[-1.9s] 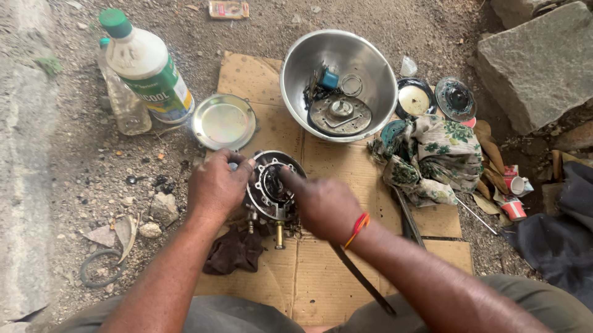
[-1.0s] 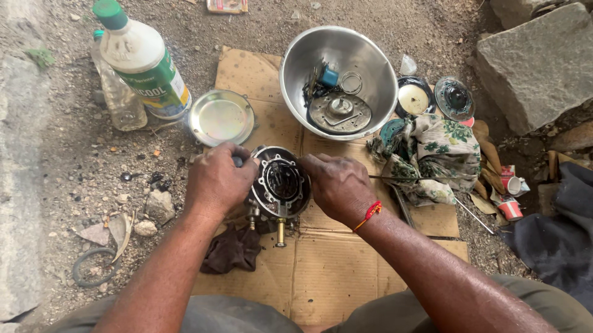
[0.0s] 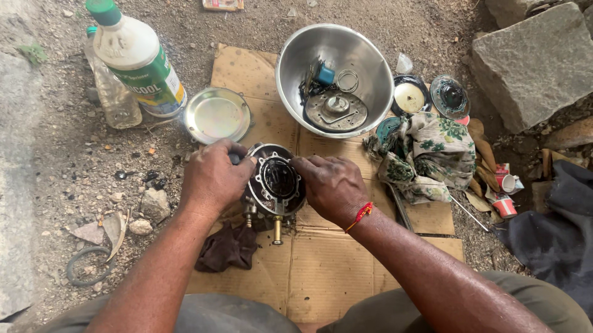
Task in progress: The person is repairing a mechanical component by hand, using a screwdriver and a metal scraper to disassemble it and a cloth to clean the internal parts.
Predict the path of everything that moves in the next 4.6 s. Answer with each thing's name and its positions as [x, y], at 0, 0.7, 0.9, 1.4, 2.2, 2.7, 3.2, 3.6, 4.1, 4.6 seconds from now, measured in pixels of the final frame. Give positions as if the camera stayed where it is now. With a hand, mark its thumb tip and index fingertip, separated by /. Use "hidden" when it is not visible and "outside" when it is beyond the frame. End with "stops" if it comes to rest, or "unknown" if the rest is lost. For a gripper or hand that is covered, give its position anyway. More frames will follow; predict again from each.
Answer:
round metal housing with brass fitting: [275, 179] [276, 179] [278, 179] [276, 179] [284, 179] [284, 178] [290, 178] [276, 181] [268, 176] [275, 181]
long flat metal scraper blade: hidden [377, 175] [381, 176] [379, 173] [399, 173] [397, 160] [406, 188] [434, 199] [423, 192] [419, 192]
left hand: [253, 159]/[242, 153] [254, 159]/[244, 152] [252, 159]/[243, 153] [253, 157]/[244, 152] [269, 164]/[268, 129] [285, 180]/[281, 135] [291, 194]/[298, 148] [263, 175]/[266, 132] [249, 165]/[229, 140] [248, 151]/[251, 153]
right hand: [306, 172]/[292, 157] [314, 156]/[306, 150] [316, 158]/[311, 154] [322, 160]/[314, 156] [322, 167]/[315, 158] [324, 159]/[308, 157] [324, 182]/[311, 183] [347, 198]/[333, 179] [335, 195]/[325, 178] [331, 190]/[330, 180]

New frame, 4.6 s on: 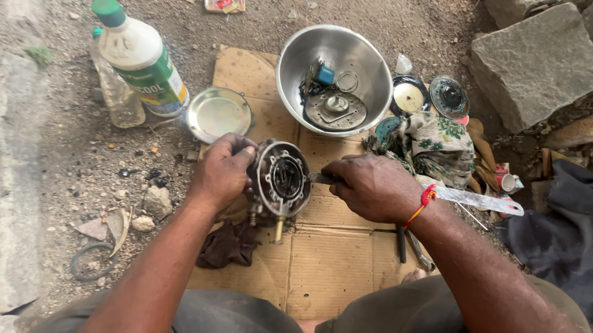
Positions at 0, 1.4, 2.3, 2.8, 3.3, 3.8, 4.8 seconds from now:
round metal housing with brass fitting: [277, 179] [274, 171] [274, 171] [276, 170] [279, 179] [273, 180] [253, 171]
long flat metal scraper blade: [419, 191] [410, 186] [384, 190] [375, 207] [375, 186] [375, 199] [387, 194]
dark brown rag: [228, 245] [233, 242] [229, 193] [174, 202] [177, 202] [195, 208] [195, 208]
left hand: [251, 150]/[254, 153] [225, 245]/[217, 235] [240, 188]/[232, 176] [240, 178]/[227, 168] [251, 189]/[237, 184] [246, 148]/[250, 156] [252, 150]/[235, 159]
right hand: [332, 188]/[331, 178] [326, 191]/[320, 181] [303, 190]/[299, 176] [303, 212]/[327, 197] [326, 172]/[327, 146] [323, 184]/[328, 170] [306, 174]/[325, 172]

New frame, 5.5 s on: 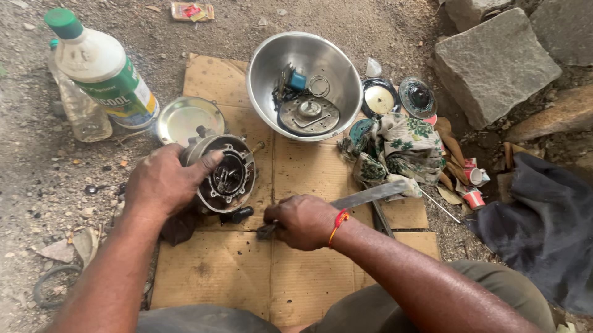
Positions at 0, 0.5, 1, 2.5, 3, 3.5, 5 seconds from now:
round metal housing with brass fitting: [221, 173] [240, 182] [240, 183] [228, 186] [219, 176] [218, 174] [222, 184]
long flat metal scraper blade: [335, 205] [315, 213] [315, 213] [312, 222] [338, 183] [358, 144] [332, 207]
green and white floral cloth: [400, 152] [400, 152] [391, 146] [371, 138] stops
left hand: [222, 155]/[188, 164] [230, 164]/[216, 176] [232, 168]/[216, 174] [232, 163]/[206, 167] [227, 148]/[195, 169] [218, 140]/[193, 144] [212, 143]/[203, 142]
right hand: [278, 232]/[273, 223] [343, 184]/[341, 177] [380, 181]/[405, 158] [296, 232]/[284, 214] [295, 189]/[285, 169] [321, 118]/[315, 97] [278, 192]/[252, 178]

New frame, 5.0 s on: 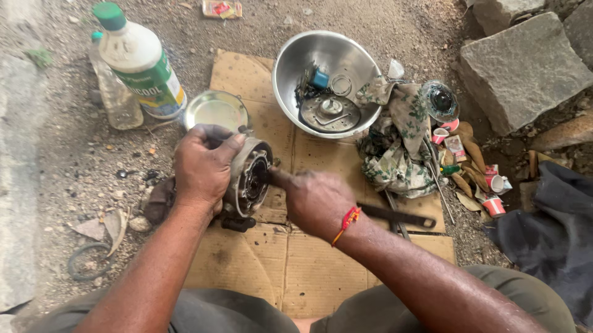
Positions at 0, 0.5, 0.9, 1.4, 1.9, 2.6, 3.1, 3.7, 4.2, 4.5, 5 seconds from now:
round metal housing with brass fitting: [246, 177] [247, 180] [246, 180] [242, 175] [240, 177] [238, 181] [249, 180] [260, 186] stops
long flat metal scraper blade: [352, 205] [353, 201] [260, 199] [261, 191] [330, 220] [333, 199] [344, 187] [352, 185] [348, 190] [344, 198] [345, 181]
left hand: [240, 136]/[231, 135] [253, 143]/[235, 139] [237, 139]/[228, 141] [223, 136]/[218, 140] [222, 137]/[216, 140] [238, 141]/[227, 147] [244, 147]/[245, 151] [252, 153]/[255, 156] stops
right hand: [300, 188]/[275, 173] [285, 193]/[277, 182] [266, 209]/[259, 199] [268, 203]/[262, 190] [265, 206]/[258, 189] [275, 196]/[264, 179] [283, 183]/[269, 170] [278, 184]/[284, 183] [270, 194]/[276, 194] [273, 201]/[278, 198] [292, 176]/[299, 169]

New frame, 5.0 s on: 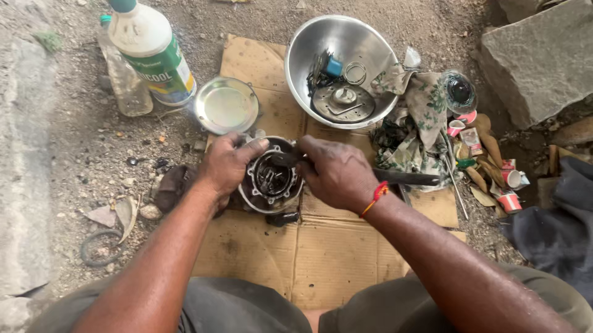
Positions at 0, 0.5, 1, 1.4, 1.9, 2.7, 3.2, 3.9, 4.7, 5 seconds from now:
round metal housing with brass fitting: [270, 175] [261, 168] [261, 168] [269, 173] [259, 168] [269, 167] [260, 169] [276, 155] [270, 183] [265, 188]
long flat metal scraper blade: [356, 171] [371, 179] [361, 190] [380, 175] [374, 181] [383, 179] [279, 181] [375, 184] [396, 168] [379, 173]
dark brown rag: [176, 190] [176, 190] [176, 190] [176, 190] [176, 190] [176, 190] [176, 190] [176, 190] [176, 190] [208, 201]
left hand: [262, 141]/[260, 144] [270, 139]/[240, 128] [256, 133]/[242, 139] [266, 141]/[248, 136] [274, 137]/[244, 130] [289, 149]/[262, 131] [264, 133]/[243, 135] [253, 134]/[251, 139] [249, 167]/[223, 173] [215, 193]/[197, 168]
right hand: [301, 166]/[308, 159] [301, 172]/[296, 161] [293, 184]/[291, 173] [302, 177]/[298, 165] [298, 183]/[296, 173] [299, 191]/[297, 190] [281, 187]/[282, 179] [297, 175]/[301, 165] [336, 209]/[328, 203] [329, 215]/[322, 207]

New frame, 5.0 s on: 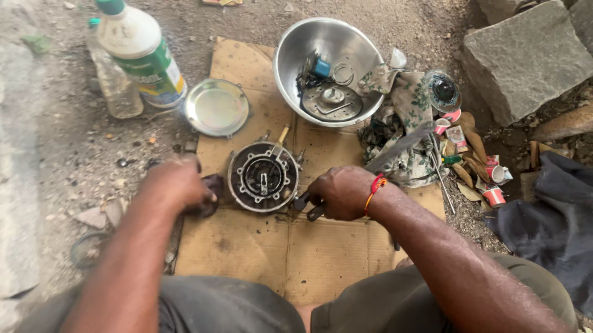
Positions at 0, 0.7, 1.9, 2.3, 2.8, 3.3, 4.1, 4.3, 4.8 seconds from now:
round metal housing with brass fitting: [263, 177] [263, 177] [263, 177] [263, 177] [256, 181] [245, 189] [245, 194] [209, 207] hidden
long flat metal scraper blade: [369, 166] [334, 193] stops
dark brown rag: [202, 194] [192, 238] [220, 249] [210, 257] stops
green and white floral cloth: [398, 127] [398, 127] [404, 128] [390, 143] stops
green-handled screwdriver: [440, 176] [432, 165] [454, 132] [435, 138] [360, 160] [156, 195] hidden hidden hidden
left hand: [210, 190]/[192, 166] [202, 210]/[187, 208] [230, 234]/[227, 228] [235, 201]/[212, 178] [238, 212]/[219, 158] [252, 187]/[260, 173] [251, 185]/[254, 174] [235, 130]/[239, 119] [241, 136]/[275, 154]
right hand: [322, 209]/[315, 202] [418, 124]/[415, 125] [460, 105]/[466, 98] [509, 100]/[504, 97] [448, 87]/[400, 108] [270, 102]/[257, 141] [216, 140]/[215, 163] [217, 173]/[209, 180] [216, 165]/[196, 163]

